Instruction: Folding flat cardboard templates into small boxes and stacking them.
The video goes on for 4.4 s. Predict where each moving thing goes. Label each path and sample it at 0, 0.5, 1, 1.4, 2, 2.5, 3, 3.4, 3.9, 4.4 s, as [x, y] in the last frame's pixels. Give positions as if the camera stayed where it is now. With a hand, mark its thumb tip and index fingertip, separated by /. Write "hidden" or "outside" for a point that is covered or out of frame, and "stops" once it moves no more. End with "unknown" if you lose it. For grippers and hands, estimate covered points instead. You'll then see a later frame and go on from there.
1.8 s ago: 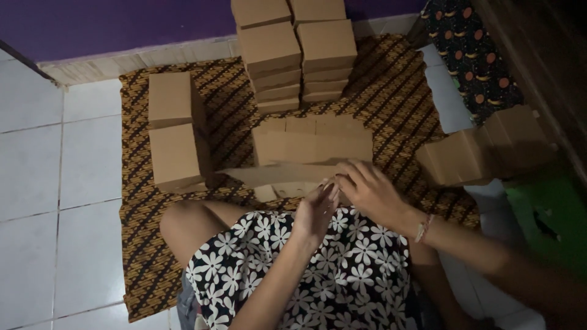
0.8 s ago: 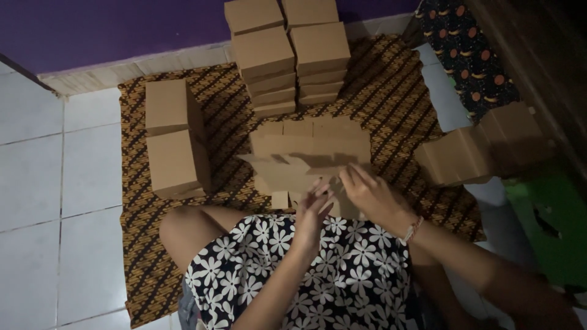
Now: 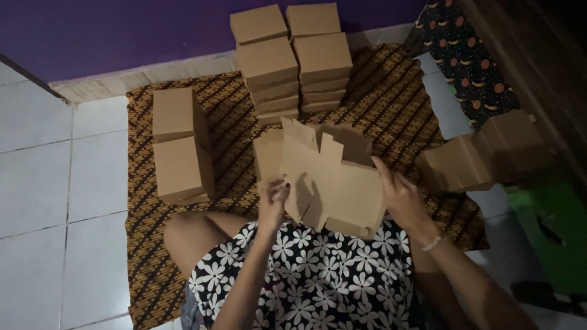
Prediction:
brown cardboard box template: [328, 182] [324, 167] [308, 170] [310, 173] [314, 193] [293, 164] [312, 217] [310, 203] [330, 181] [326, 190]
left hand: [290, 184]/[281, 178] [286, 186]/[256, 192] [285, 197]/[262, 204] [294, 205]/[279, 206] [335, 237]/[333, 225] [322, 219]/[323, 195] [307, 198]/[308, 197] [289, 186]/[295, 185] [284, 195]/[302, 210] [287, 193]/[280, 195]
right hand: [384, 176]/[369, 154] [403, 159]/[401, 135] [388, 149]/[384, 144] [350, 196]/[340, 188] [338, 205]/[350, 183] [345, 164]/[339, 138] [338, 193]/[332, 159] [352, 188]/[349, 181] [349, 178]/[345, 179] [342, 182]/[341, 184]

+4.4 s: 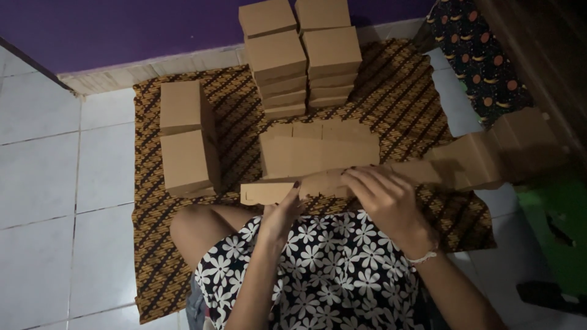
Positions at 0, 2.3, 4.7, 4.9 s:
brown cardboard box template: [330, 183] [303, 199] [299, 191] [296, 186]
left hand: [291, 186]/[284, 188] [308, 217]/[321, 195] [327, 194]/[325, 189] [326, 184]/[306, 191]
right hand: [347, 175]/[346, 177] [347, 190]/[351, 186] [334, 181]/[330, 189] [331, 201]/[320, 179]

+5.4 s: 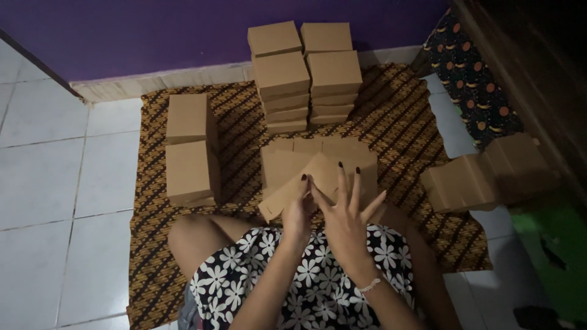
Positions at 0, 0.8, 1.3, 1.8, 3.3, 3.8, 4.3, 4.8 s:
brown cardboard box template: [312, 183] [290, 174] [292, 187] [298, 187] [306, 198] [298, 194] [283, 197] [282, 208]
left hand: [315, 176]/[309, 182] [255, 172]/[257, 173] [249, 188]/[253, 187] [288, 203]/[290, 193] [298, 196]/[297, 204] [301, 202]/[284, 198] [304, 200]/[282, 196] [306, 209]/[307, 207]
right hand: [331, 210]/[315, 190] [320, 230]/[321, 218] [318, 184]/[319, 179] [321, 175]/[320, 174] [332, 194]/[326, 193] [336, 194]/[332, 189] [333, 197]/[331, 196] [337, 201]/[340, 195]

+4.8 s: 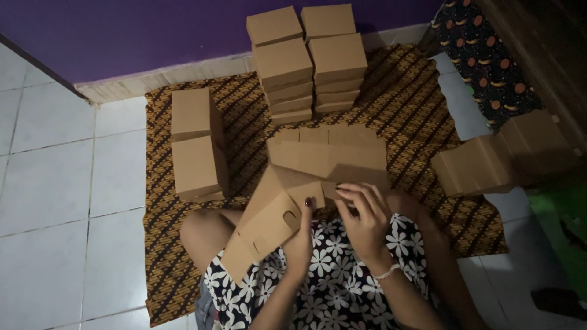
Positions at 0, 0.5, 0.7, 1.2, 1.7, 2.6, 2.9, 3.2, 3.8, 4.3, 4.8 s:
brown cardboard box template: [283, 206] [294, 191] [291, 189] [295, 195] [294, 198] [305, 203] [314, 201] [310, 200] [310, 209] [308, 197] [306, 196]
left hand: [308, 206]/[308, 204] [281, 205]/[292, 201] [287, 198]/[280, 190] [299, 205]/[289, 201] [305, 212]/[298, 205] [300, 201]/[298, 202] [323, 220]/[313, 206] [319, 212]/[324, 215] [316, 216]/[317, 205] [321, 221]/[321, 209] [316, 212]/[317, 203]
right hand: [338, 197]/[340, 191] [349, 198]/[344, 180] [338, 197]/[339, 183] [330, 198]/[326, 195] [320, 209]/[319, 202] [316, 194]/[317, 194] [322, 185]/[323, 187] [320, 188]/[320, 191] [326, 196]/[323, 200] [332, 186]/[328, 190] [327, 191]/[325, 191]

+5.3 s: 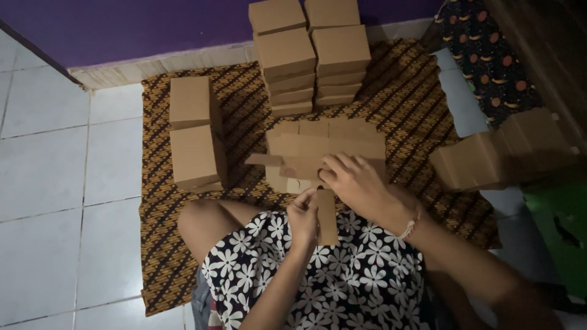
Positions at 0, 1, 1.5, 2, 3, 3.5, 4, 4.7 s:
left hand: [318, 201]/[319, 191] [316, 197]/[314, 188] [317, 196]/[316, 187] [316, 196]/[313, 188] [314, 193]/[311, 181] [304, 184]/[306, 184] [310, 186]/[310, 197] [331, 211]/[332, 203]
right hand: [329, 175]/[327, 171] [328, 176]/[333, 177] [327, 174]/[330, 171] [328, 176]/[333, 176] [323, 172]/[326, 170] [330, 187]/[331, 186] [339, 191]/[321, 187] [310, 206]/[314, 192]

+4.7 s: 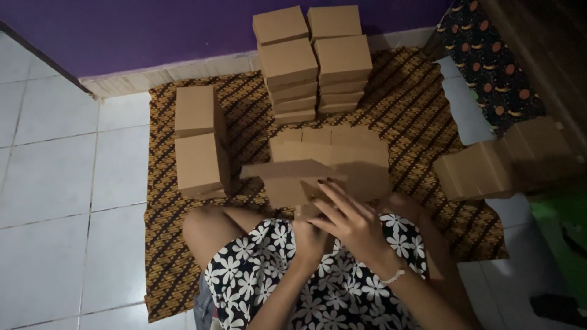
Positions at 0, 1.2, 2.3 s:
brown cardboard box template: [303, 185] [313, 231] [317, 220]
left hand: [332, 219]/[332, 211] [294, 223]/[297, 232] [311, 219]/[308, 210]
right hand: [311, 215]/[314, 200] [335, 224]/[327, 218] [326, 205]/[329, 208]

